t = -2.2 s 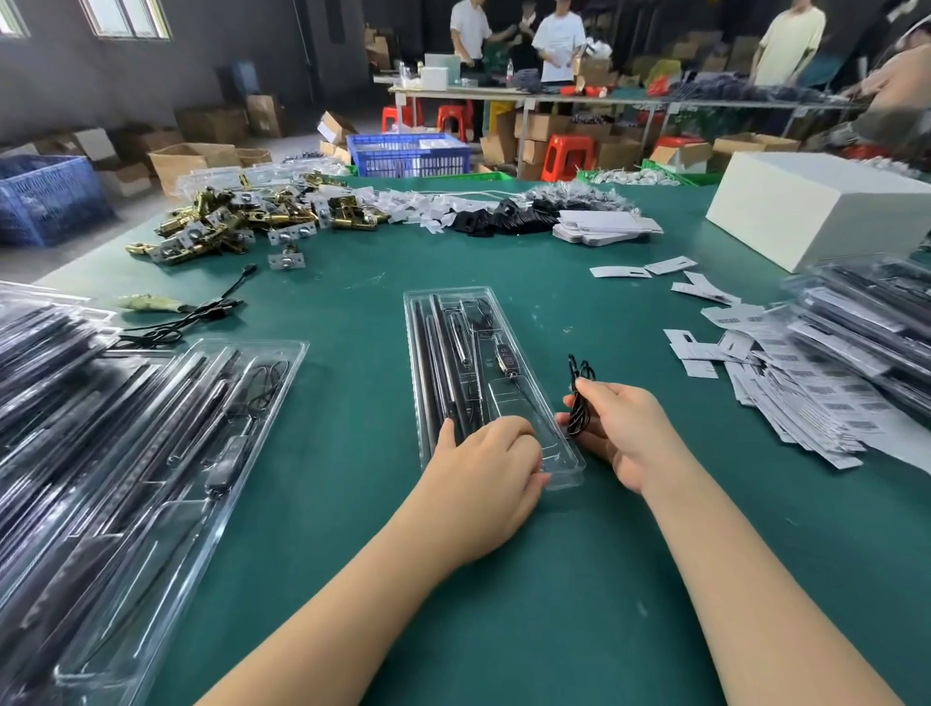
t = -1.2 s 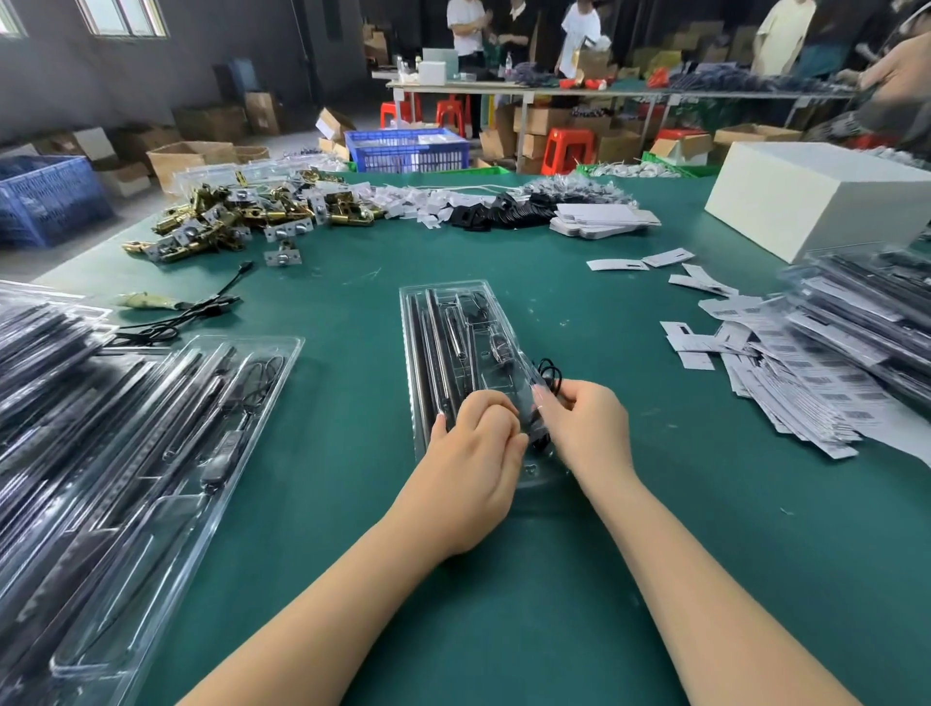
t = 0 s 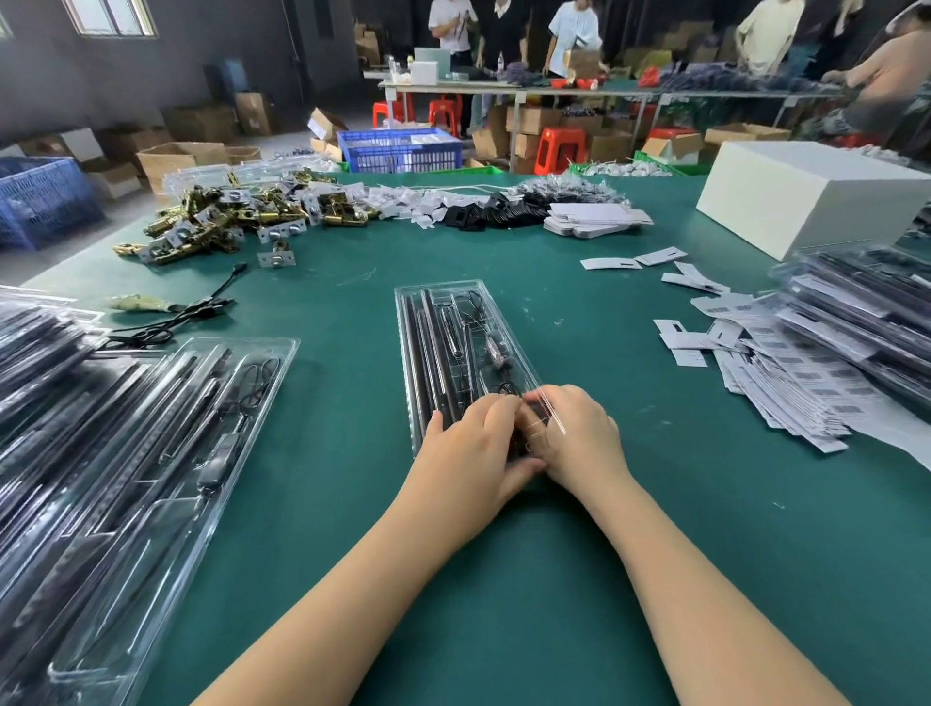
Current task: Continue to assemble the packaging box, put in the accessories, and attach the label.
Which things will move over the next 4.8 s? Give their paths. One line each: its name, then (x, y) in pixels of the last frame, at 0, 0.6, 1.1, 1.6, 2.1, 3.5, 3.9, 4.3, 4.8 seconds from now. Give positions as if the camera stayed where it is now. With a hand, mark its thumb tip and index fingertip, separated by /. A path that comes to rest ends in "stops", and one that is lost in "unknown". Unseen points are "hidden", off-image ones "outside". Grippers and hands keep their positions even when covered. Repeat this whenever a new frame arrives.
coiled black cable: (515, 415) (495, 418) (494, 408) (494, 405) stops
white instruction card: (688, 339) (688, 339) (678, 339) (678, 335) (554, 427) (540, 406) (547, 434) (549, 406) (539, 398)
left hand: (539, 457)/(521, 416) (506, 472)/(492, 422) (521, 468)/(489, 423) (527, 460)/(482, 425) (515, 432)/(482, 429) (514, 423)/(480, 425) (512, 422)/(483, 418) (516, 421)/(482, 425) (513, 416)/(485, 411)
right hand: (513, 401)/(522, 398) (574, 391)/(568, 371) (700, 355)/(680, 335) (681, 329)/(695, 330) (539, 405)/(539, 415) (541, 401)/(519, 385) (537, 431)/(506, 423) (544, 406)/(512, 394) (535, 395)/(511, 381)

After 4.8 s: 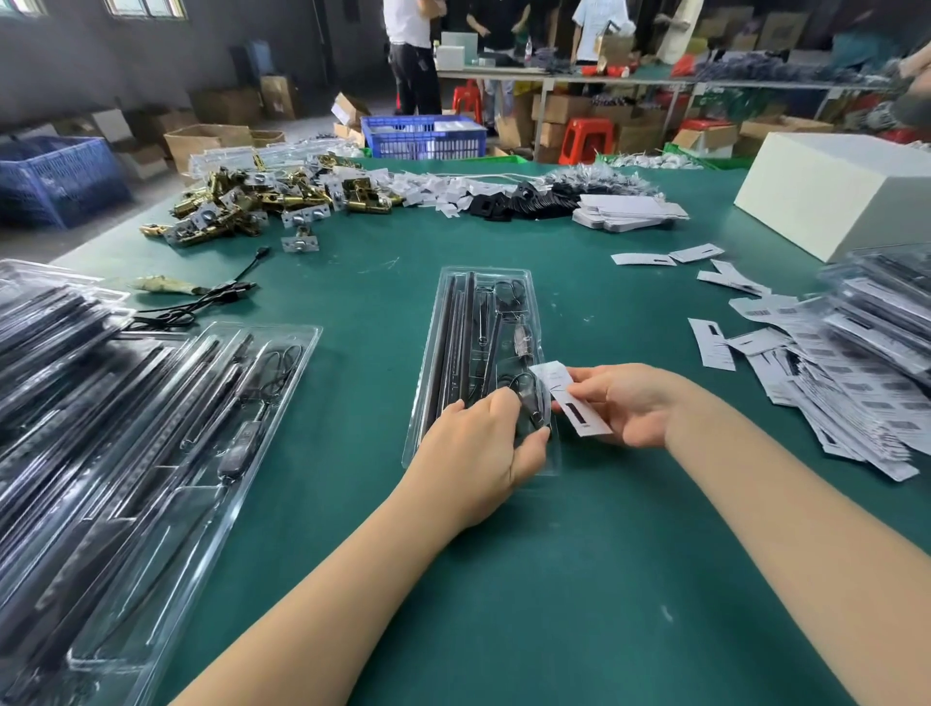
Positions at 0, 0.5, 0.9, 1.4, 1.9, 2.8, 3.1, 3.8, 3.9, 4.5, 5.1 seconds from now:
coiled black cable: (529, 400) (528, 400) (524, 395) (516, 393) (524, 398) (516, 388) hidden hidden hidden hidden hidden
white instruction card: (570, 399) (584, 406) (586, 434) (571, 414) (600, 433) (574, 422) (557, 419) (530, 400) (522, 398) (523, 396) (523, 403)
left hand: (544, 417)/(513, 410) (544, 417)/(511, 415) (541, 416)/(508, 420) (543, 416)/(507, 423) (541, 420)/(506, 424) (540, 422)/(507, 427) (542, 424)/(507, 426) (544, 426)/(507, 427) (544, 428)/(507, 426) (555, 453)/(518, 429) (551, 458)/(519, 413)
right hand: (563, 395)/(539, 379) (577, 401)/(550, 384) (564, 426)/(541, 420) (545, 400)/(538, 394) (577, 425)/(560, 418) (553, 409)/(542, 401) (538, 402)/(538, 394) (540, 389)/(529, 380) (540, 387)/(530, 382) (538, 404)/(544, 366) (549, 402)/(532, 392)

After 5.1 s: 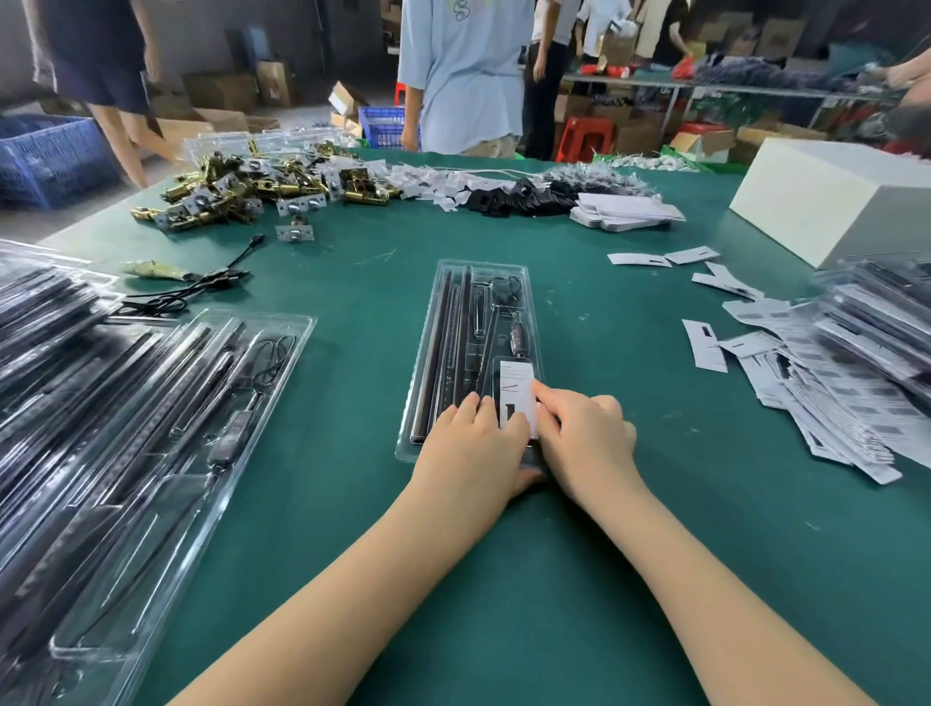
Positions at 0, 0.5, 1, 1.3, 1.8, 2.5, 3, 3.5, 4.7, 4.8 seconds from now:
clear plastic blister tray with black rods: (477, 357) (476, 362) (498, 356) (508, 341) (430, 316) (395, 286) (404, 293) (420, 316) (549, 430) (549, 433)
coiled black cable: hidden hidden hidden hidden (502, 364) (489, 353) (492, 355) (490, 360) (543, 526) (542, 526)
white instruction card: (518, 399) (516, 393) (538, 374) (544, 364) (512, 345) (503, 332) (504, 335) (503, 342) (575, 518) (575, 518)
left hand: (545, 454)/(514, 408) (543, 448)/(514, 393) (559, 425)/(521, 411) (535, 396)/(495, 353) (468, 368)/(464, 355) (460, 362)/(443, 354) (461, 364)/(444, 357) (458, 368)/(452, 359) (517, 479)/(522, 462) (517, 478)/(522, 463)
right hand: (543, 398)/(526, 388) (535, 397)/(556, 371) (542, 399)/(528, 422) (555, 390)/(534, 401) (547, 380)/(537, 380) (538, 398)/(538, 389) (540, 402)/(549, 390) (539, 385)/(543, 386) (579, 410)/(580, 402) (579, 412)/(584, 406)

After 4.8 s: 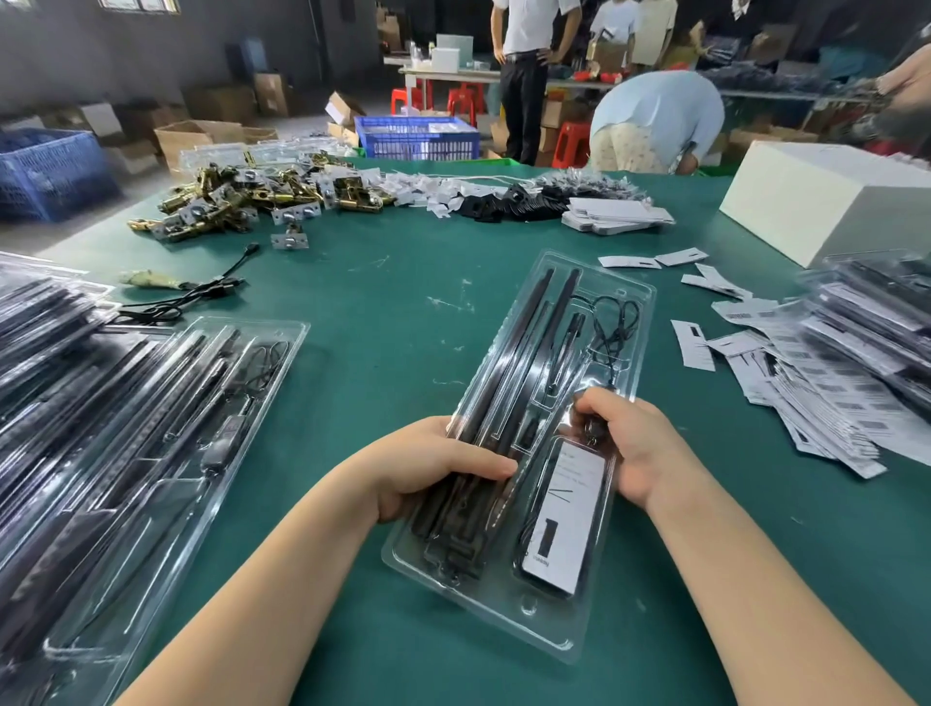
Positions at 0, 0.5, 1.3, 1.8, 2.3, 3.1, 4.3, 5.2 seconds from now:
clear plastic blister tray with black rods: (538, 432) (521, 415) (532, 412) (530, 415) (528, 413) (431, 329) (419, 316) (542, 369)
coiled black cable: (532, 524) (530, 498) (535, 499) (533, 500) (533, 497) (490, 375) (487, 366) (565, 438)
white instruction card: (564, 515) (560, 486) (566, 489) (564, 488) (563, 484) (508, 358) (503, 348) (592, 427)
left hand: (506, 477)/(511, 462) (503, 458)/(506, 450) (507, 462)/(511, 453) (509, 458)/(510, 450) (507, 455)/(509, 453) (451, 370)/(453, 356) (450, 365)/(445, 353) (482, 369)/(522, 397)
right hand: (568, 411)/(572, 405) (562, 378)/(549, 394) (589, 361)/(575, 385) (600, 369)/(579, 380) (580, 366)/(572, 389) (529, 436)/(513, 404) (529, 417)/(527, 411) (596, 359)/(589, 371)

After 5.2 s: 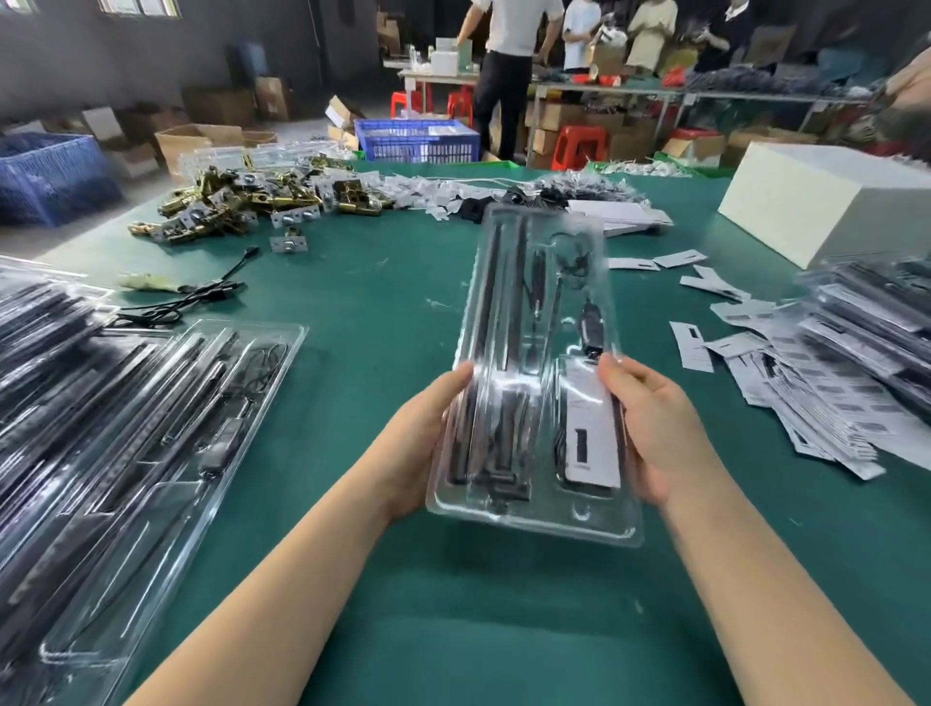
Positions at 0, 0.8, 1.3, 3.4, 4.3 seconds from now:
clear plastic blister tray with black rods: (538, 371) (507, 375) (516, 390) stops
coiled black cable: (561, 440) hidden hidden (620, 402) (620, 402)
white instruction card: (589, 429) hidden hidden (591, 407) (591, 407)
long sheet of barcode labels: (836, 383) (836, 383) (836, 383) (489, 455) (497, 483)
small barcode sticker: hidden hidden hidden (457, 428) (490, 393)
left hand: (478, 371)/(519, 399) (293, 330)/(359, 339) (466, 411)/(462, 362) (459, 401)/(482, 405) (487, 396)/(476, 360)
right hand: (593, 361)/(586, 373) (567, 404)/(532, 371) (582, 427)/(538, 397) (516, 363)/(503, 301) (515, 424)/(503, 410)

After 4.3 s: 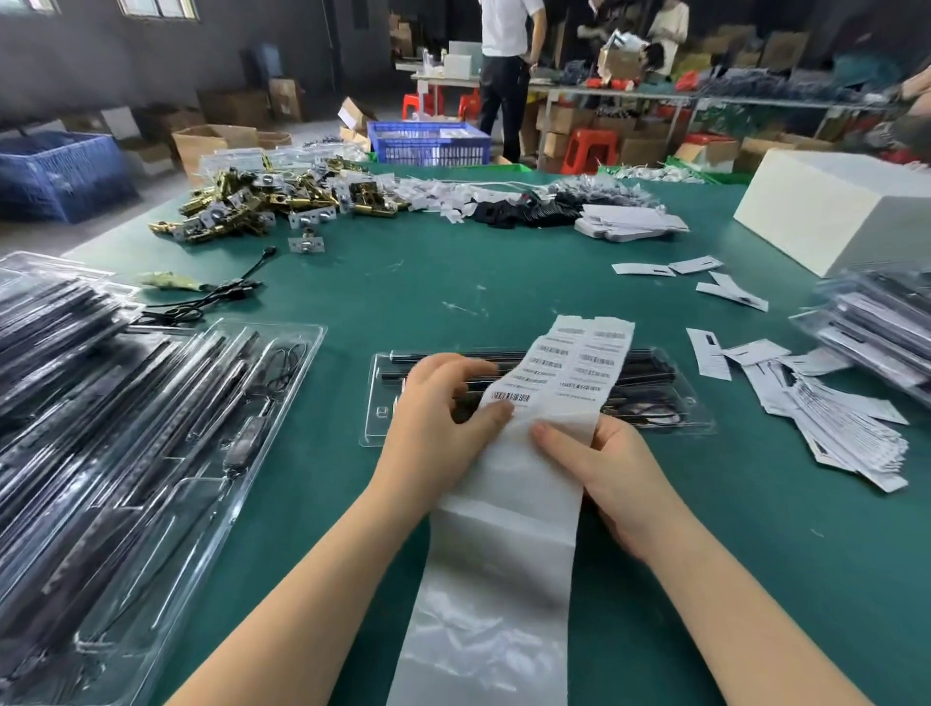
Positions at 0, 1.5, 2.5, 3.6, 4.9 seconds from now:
long sheet of barcode labels: (521, 488) (730, 452) (830, 406) (811, 361) (811, 361)
small barcode sticker: (511, 397) (452, 374) (462, 382) hidden (497, 372)
left hand: (508, 400)/(496, 364) (428, 359)/(440, 368) (439, 362)/(450, 369) (460, 363)/(458, 360) (471, 371)/(471, 369)
right hand: (536, 429)/(523, 414) (691, 401)/(693, 396) (783, 418)/(785, 395) (496, 363)/(481, 389) (522, 369)/(515, 378)

